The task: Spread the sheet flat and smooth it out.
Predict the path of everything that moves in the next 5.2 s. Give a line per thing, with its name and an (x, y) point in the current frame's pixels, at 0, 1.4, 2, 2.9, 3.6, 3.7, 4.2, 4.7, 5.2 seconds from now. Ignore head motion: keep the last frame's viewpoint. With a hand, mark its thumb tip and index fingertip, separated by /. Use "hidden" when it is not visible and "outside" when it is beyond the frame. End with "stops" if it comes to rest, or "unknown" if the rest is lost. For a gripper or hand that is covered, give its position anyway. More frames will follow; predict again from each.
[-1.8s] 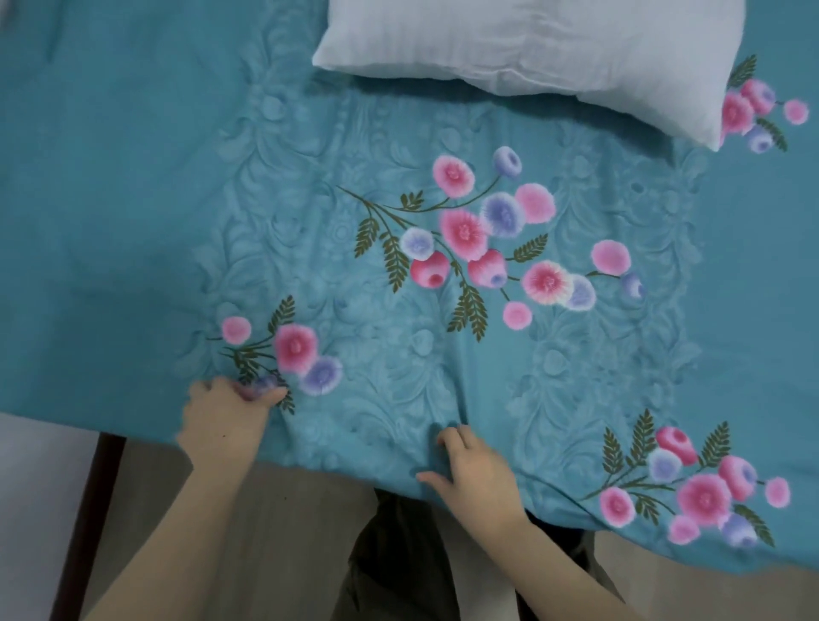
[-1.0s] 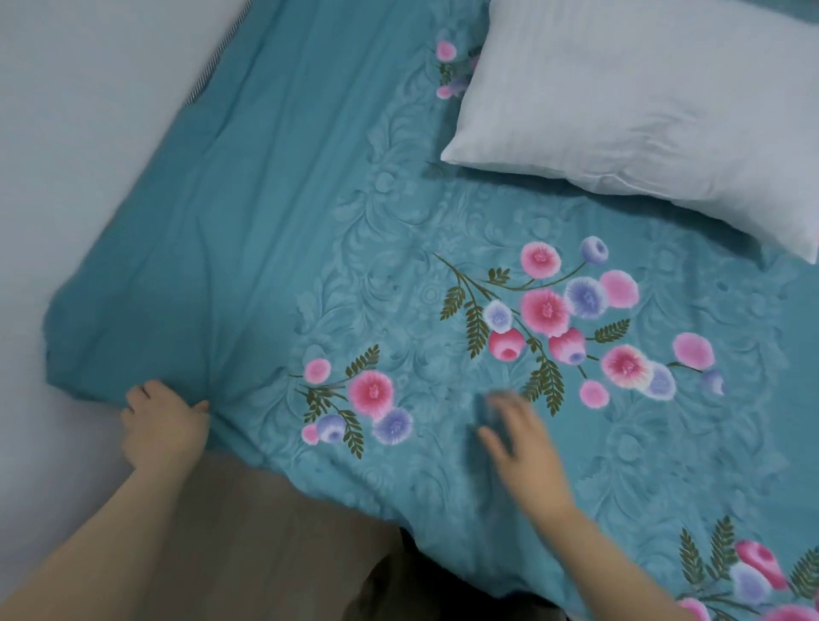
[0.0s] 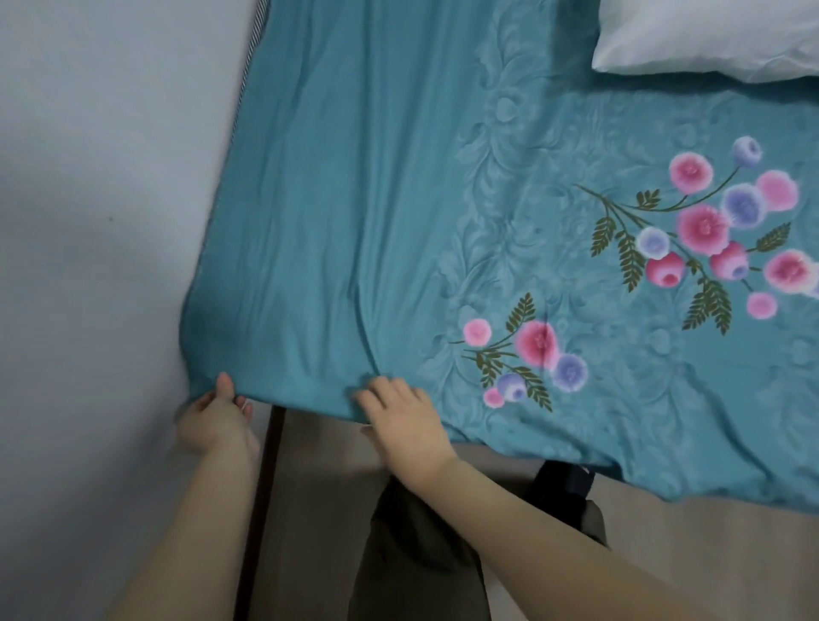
teal floral bed sheet: (537, 256) (802, 289) outside outside outside stops
left hand: (230, 372)/(229, 384) (568, 454)/(438, 422) (808, 491)/(805, 440) outside outside outside outside outside outside
right hand: (368, 437)/(359, 404) (760, 447)/(815, 440) (761, 488)/(766, 483) outside outside outside outside outside outside

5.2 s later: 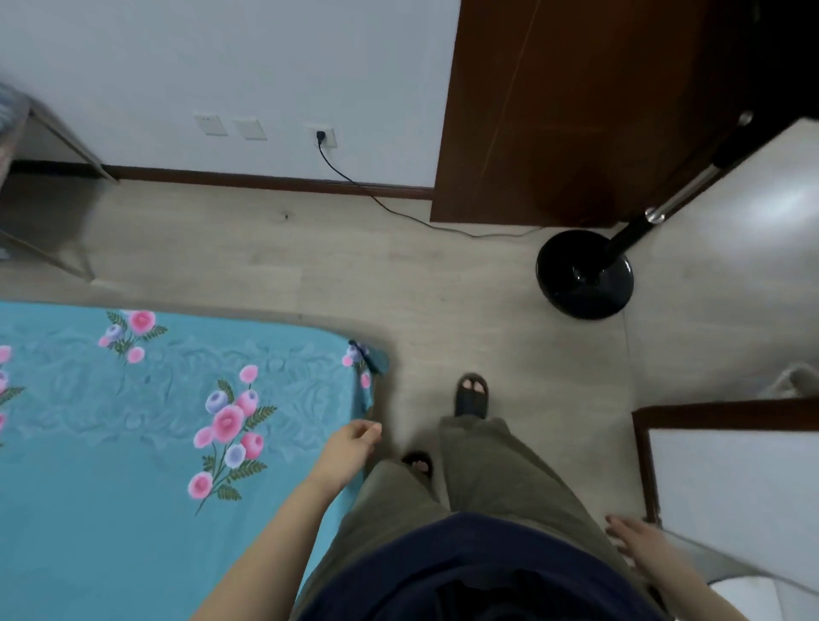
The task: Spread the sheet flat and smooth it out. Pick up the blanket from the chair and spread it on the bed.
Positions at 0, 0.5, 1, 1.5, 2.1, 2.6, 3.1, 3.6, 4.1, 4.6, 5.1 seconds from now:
gray ribbed plush blanket: (8, 110) (8, 110) (8, 110) (8, 110) (8, 110) (8, 110) (8, 110) outside outside outside outside
left hand: (377, 425)/(383, 432) (360, 350)/(368, 355) (305, 317)/(312, 321) (220, 158)/(226, 169) (167, 201)/(176, 205) outside outside outside outside outside outside
right hand: (611, 525)/(609, 531) (534, 284)/(531, 295) (404, 159)/(402, 169) (391, 113)/(396, 121) (161, 64)/(167, 78) (59, 41)/(72, 55) outside outside outside outside unknown

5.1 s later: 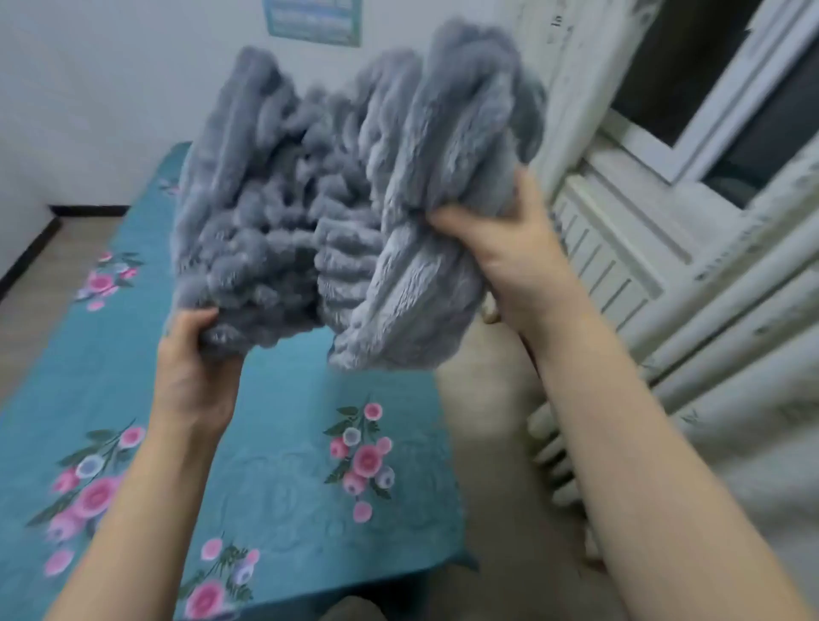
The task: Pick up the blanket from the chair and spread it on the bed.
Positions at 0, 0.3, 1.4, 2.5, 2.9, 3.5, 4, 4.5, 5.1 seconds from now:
gray ribbed plush blanket: (358, 211) (274, 371) (244, 410) (294, 413) (297, 412) (324, 421) (295, 415) (327, 406) (304, 410)
left hand: (221, 315)/(236, 278) (133, 492)/(118, 477) (248, 518)/(230, 526) (264, 506)/(240, 508) (352, 487)/(340, 463) (295, 551)/(287, 551) (369, 433)/(354, 402) (310, 496)/(322, 528) (337, 467)/(328, 457)
right hand: (423, 209)/(437, 154) (397, 350)/(394, 328) (347, 434)/(320, 392) (317, 415)/(286, 402) (355, 464)/(291, 444) (394, 375)/(388, 368) (344, 452)/(325, 435) (386, 317)/(370, 329) (354, 420)/(342, 383)

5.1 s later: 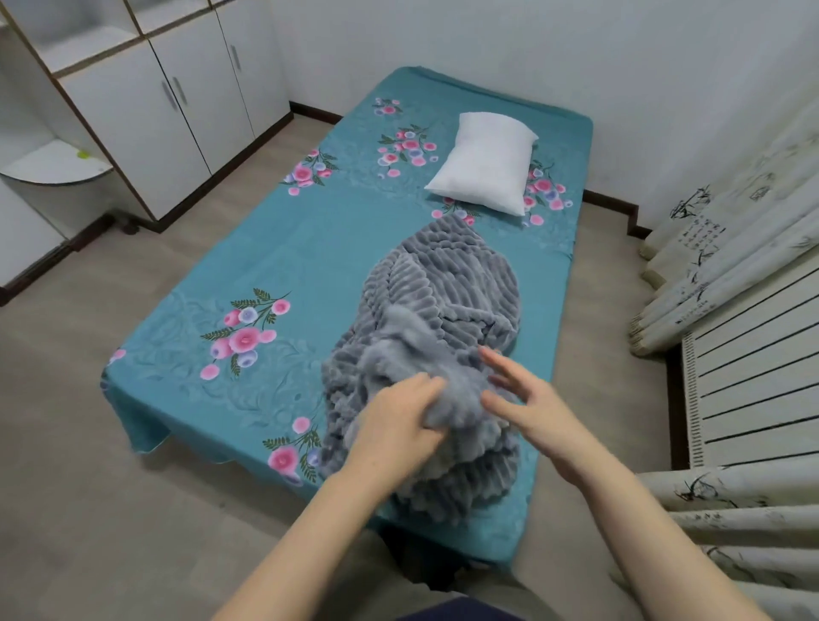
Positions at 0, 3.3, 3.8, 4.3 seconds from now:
gray ribbed plush blanket: (422, 352) (389, 382) (395, 358) (371, 300)
left hand: (440, 424)/(438, 411) (252, 520)/(258, 505) (307, 456)/(305, 468) (452, 431)/(441, 412)
right hand: (475, 388)/(476, 345) (565, 500)/(557, 493) unknown

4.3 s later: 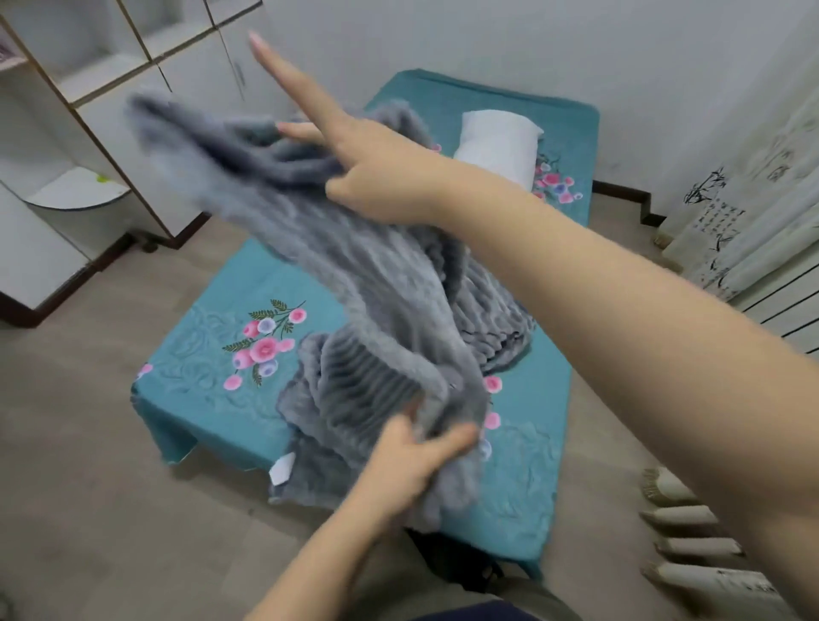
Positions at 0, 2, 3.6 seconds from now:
gray ribbed plush blanket: (390, 307) (403, 5) (423, 321)
left hand: (476, 432)/(463, 413) (99, 77)/(92, 35) (437, 503)/(428, 516)
right hand: (355, 175)/(269, 62) (649, 83)/(648, 54) (539, 468)/(542, 480)

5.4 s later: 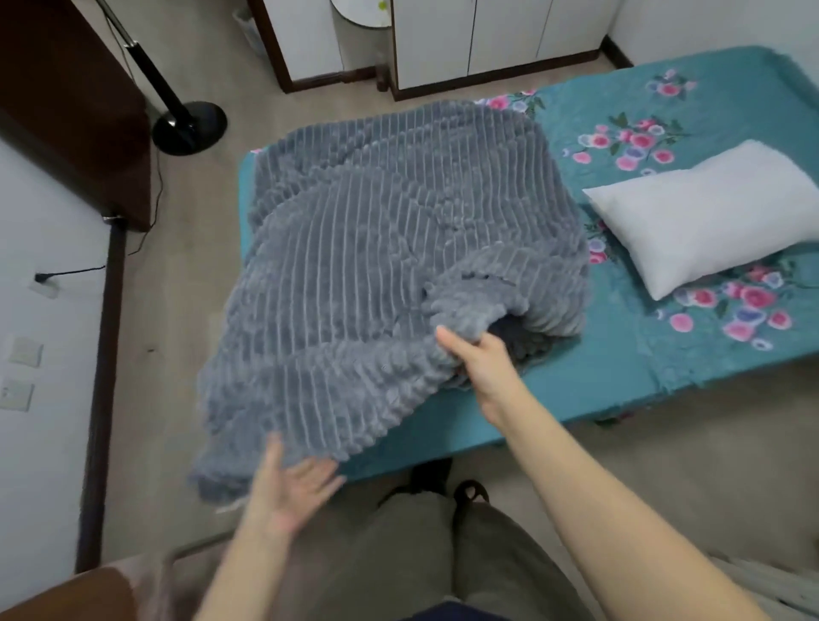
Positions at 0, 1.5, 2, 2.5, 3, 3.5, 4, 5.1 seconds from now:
gray ribbed plush blanket: (390, 262) (484, 174) (517, 209) (517, 235) (522, 216) (503, 237) (497, 237) (564, 234)
left hand: (285, 431)/(327, 461) (394, 242)/(392, 230) unknown
right hand: (438, 334)/(434, 331) (461, 342)/(460, 282) (500, 359)/(513, 358) (635, 265)/(617, 268) (717, 108)/(694, 97) (561, 218)/(559, 225) (610, 251)/(585, 218) (649, 210)/(633, 200)

